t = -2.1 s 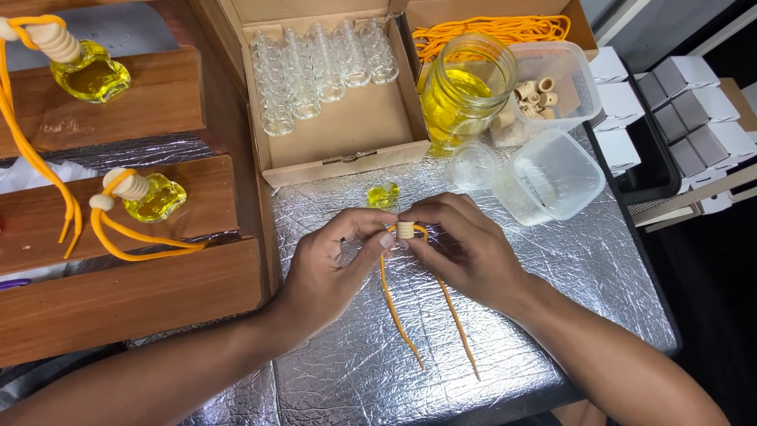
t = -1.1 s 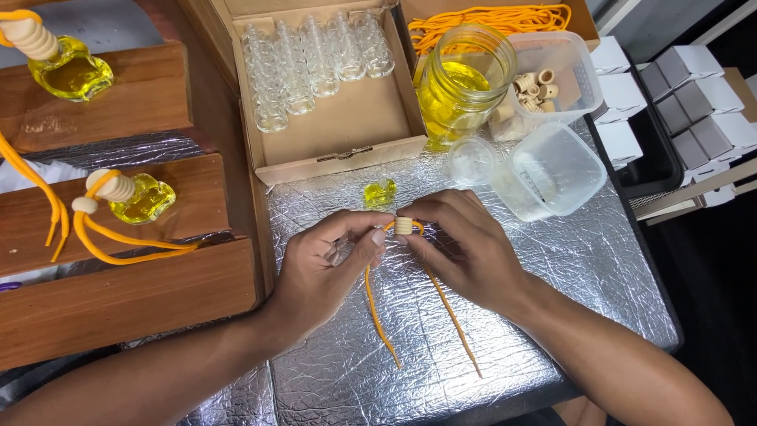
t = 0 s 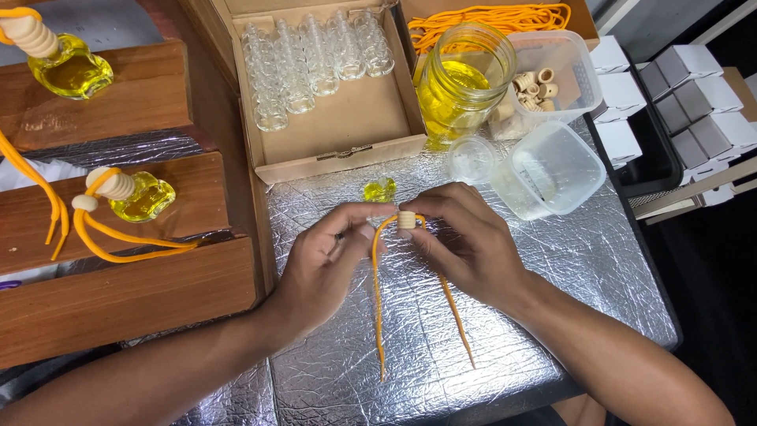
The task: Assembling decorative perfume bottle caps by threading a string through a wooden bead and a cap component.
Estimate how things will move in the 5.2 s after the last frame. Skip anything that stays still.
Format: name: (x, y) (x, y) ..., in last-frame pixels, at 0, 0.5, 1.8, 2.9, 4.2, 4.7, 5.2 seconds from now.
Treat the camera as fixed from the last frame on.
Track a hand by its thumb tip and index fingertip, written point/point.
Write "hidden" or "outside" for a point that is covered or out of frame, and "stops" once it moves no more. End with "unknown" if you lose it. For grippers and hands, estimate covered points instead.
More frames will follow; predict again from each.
ribbed wooden cap: (407, 220) (390, 248) (426, 197) (437, 190) (432, 193) (426, 197) (411, 217)
orange string: (387, 222) (374, 273) (415, 252) (421, 260) (420, 265) (417, 269) (391, 252)
left hand: (366, 233)/(392, 209) (385, 229)/(421, 223) (423, 318)/(425, 336) (426, 375)/(407, 375) (421, 373)/(419, 394) (432, 386)/(431, 384) (387, 262)/(385, 259)
right hand: (408, 230)/(402, 208) (392, 255)/(383, 230) (420, 210)/(423, 184) (428, 201)/(436, 187) (428, 209)/(429, 187) (421, 215)/(426, 186) (410, 229)/(406, 203)

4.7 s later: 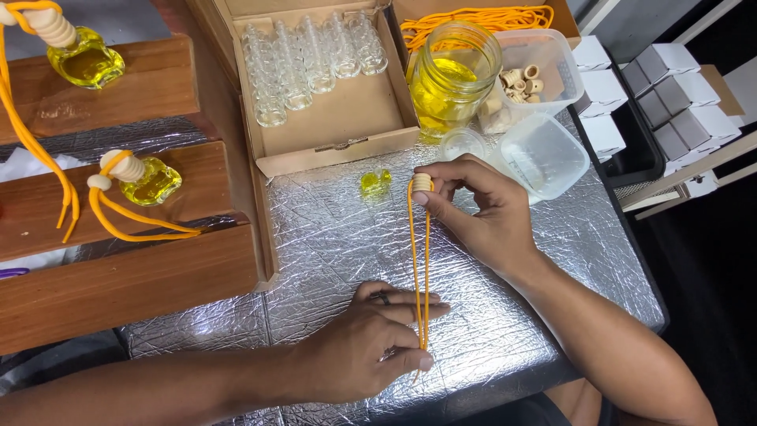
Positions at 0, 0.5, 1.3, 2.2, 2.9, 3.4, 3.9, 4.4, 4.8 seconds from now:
ribbed wooden cap: (421, 182) (408, 202) (396, 213) (397, 211) (388, 230) (398, 218) (416, 191) (419, 184) (405, 215)
orange string: (414, 252) (389, 235) (376, 253) (375, 255) (366, 250) (392, 267) (411, 252) (424, 251) (402, 252)
left hand: (430, 365)/(429, 364) (385, 243)/(384, 242) (378, 227)/(388, 212) (378, 229)/(389, 210) (355, 212)/(377, 198) (393, 251)/(415, 255) (402, 282)/(408, 311) (420, 418)/(378, 408) (366, 228)/(381, 208)
right hand: (417, 200)/(421, 172) (407, 214)/(402, 188) (400, 226)/(394, 201) (401, 223)/(395, 200) (389, 238)/(385, 213) (398, 230)/(397, 202) (410, 204)/(413, 173) (413, 202)/(420, 173) (399, 226)/(399, 198)

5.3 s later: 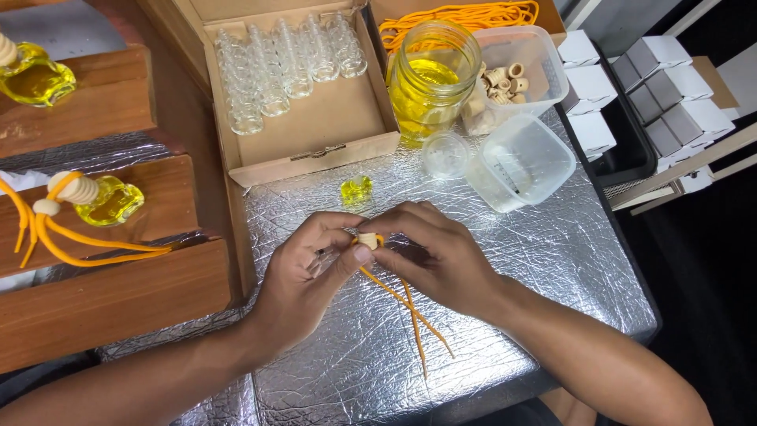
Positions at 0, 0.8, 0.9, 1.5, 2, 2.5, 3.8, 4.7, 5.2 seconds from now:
ribbed wooden cap: (368, 240) (376, 232) (369, 236) (372, 203) (375, 202) (369, 217) stops
orange string: (378, 280) (360, 265) (355, 271) (397, 276) (400, 255) (400, 262) (407, 255) stops
small glass bottle of yellow perfume: (356, 191) (356, 191) (356, 191) (365, 229) (355, 227) (362, 240) (368, 237) (362, 237) (368, 236)
left hand: (359, 255)/(362, 225) (358, 242)/(380, 218) (368, 244)/(380, 202) (365, 260)/(373, 253) (347, 241)/(364, 245) (361, 250)/(361, 224) (368, 251)/(367, 225) (369, 252)/(361, 234) (369, 258)/(377, 224)
right hand: (370, 253)/(356, 228) (378, 253)/(371, 224) (372, 255)/(367, 231) (370, 218)/(369, 198) (378, 210)/(373, 186) (372, 225)/(366, 201) (387, 232)/(379, 210) stops

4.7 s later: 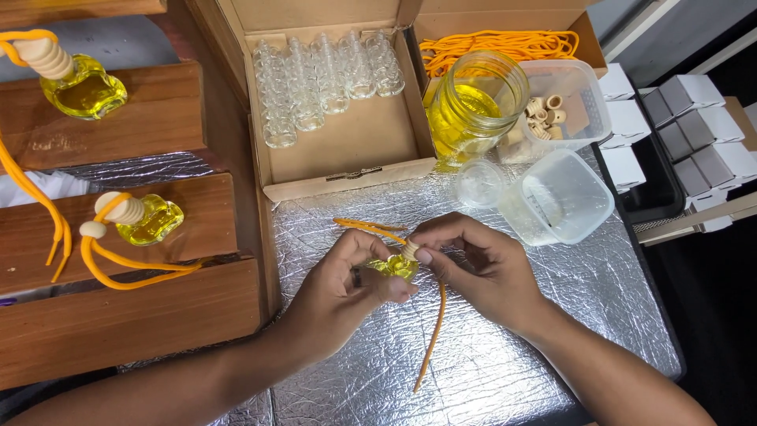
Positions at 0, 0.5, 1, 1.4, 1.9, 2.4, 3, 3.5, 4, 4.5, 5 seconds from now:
ribbed wooden cap: (412, 250) (411, 250) (408, 255) (409, 259) (412, 254) (410, 259) (405, 267) (416, 263) (419, 276) stops
orange string: (442, 293) (441, 293) (439, 298) (436, 296) (439, 297) (435, 296) (438, 306) (431, 300) (441, 314) stops
small glass bottle of yellow perfume: (396, 266) (402, 265) (398, 271) (398, 274) (404, 274) (401, 275) (392, 284) (396, 278) (407, 296) stops
left hand: (404, 284)/(394, 262) (404, 290)/(411, 253) (402, 288)/(402, 266) (395, 278)/(403, 259) (387, 273)/(394, 268) (406, 287)/(404, 261) (407, 298)/(392, 286) (394, 285)/(406, 254) (403, 309)/(425, 287) (406, 308)/(421, 284) (406, 309)/(426, 300)
right hand: (422, 261)/(414, 240) (422, 262)/(415, 243) (418, 269)/(413, 249) (418, 266)/(399, 245) (420, 263)/(403, 242) (417, 266)/(397, 248) (408, 277)/(395, 262) (421, 275)/(399, 253) (421, 290)/(405, 272) (418, 292)/(404, 273) (418, 294)/(401, 284)

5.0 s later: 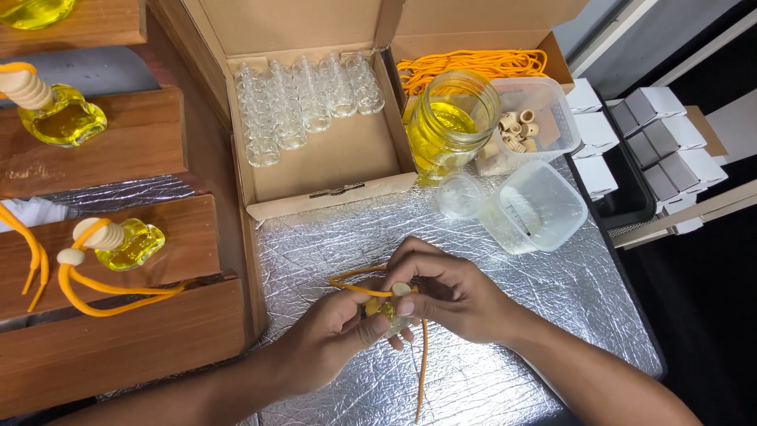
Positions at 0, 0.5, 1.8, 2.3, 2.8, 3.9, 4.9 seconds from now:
ribbed wooden cap: (401, 290) (399, 291) (407, 265) (406, 245) stops
orange string: (425, 329) (425, 329) (432, 319) (430, 317) (431, 316) (389, 292) (384, 295)
small glass bottle of yellow perfume: (388, 312) (380, 308) (390, 282) (396, 253) stops
left hand: (388, 322)/(409, 312) (388, 320)/(399, 304) (367, 294)/(379, 228) (361, 322)/(369, 293) (386, 340)/(404, 320) (369, 288)/(373, 272) (377, 294)/(379, 286)
right hand: (399, 307)/(383, 298) (392, 306)/(383, 295) (400, 277)/(393, 269) (397, 261)/(396, 244) (435, 279)/(418, 275) (403, 302)/(407, 302) (398, 300)/(389, 286)

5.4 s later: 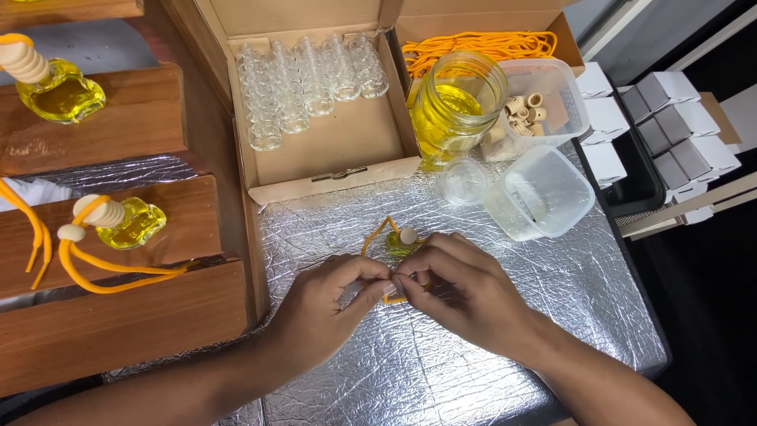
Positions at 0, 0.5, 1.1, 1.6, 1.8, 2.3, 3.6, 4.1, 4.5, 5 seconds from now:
orange string: (392, 299) (394, 295) (396, 298) (441, 271) (441, 269) (442, 268) (442, 273) (443, 273) (447, 270) (413, 287)
small wooden bead: hidden hidden hidden hidden hidden hidden hidden (559, 82) (571, 119) hidden
left hand: (388, 291)/(388, 284) (391, 294)/(393, 288) (387, 291)/(392, 286) (395, 296)/(401, 290) (395, 293)/(397, 289) (400, 295)/(393, 300) (400, 299)/(393, 302) (398, 299)/(393, 302) (396, 289)/(398, 289) (387, 277)/(391, 270)
right hand: (399, 286)/(398, 280) (400, 289)/(400, 286) (403, 289)/(398, 286) (590, 144)/(584, 143) (640, 4)/(646, 1) (552, 96)/(557, 107) (539, 118)/(514, 135) (560, 94)/(566, 86) (586, 127)/(574, 119) (426, 278)/(405, 260)

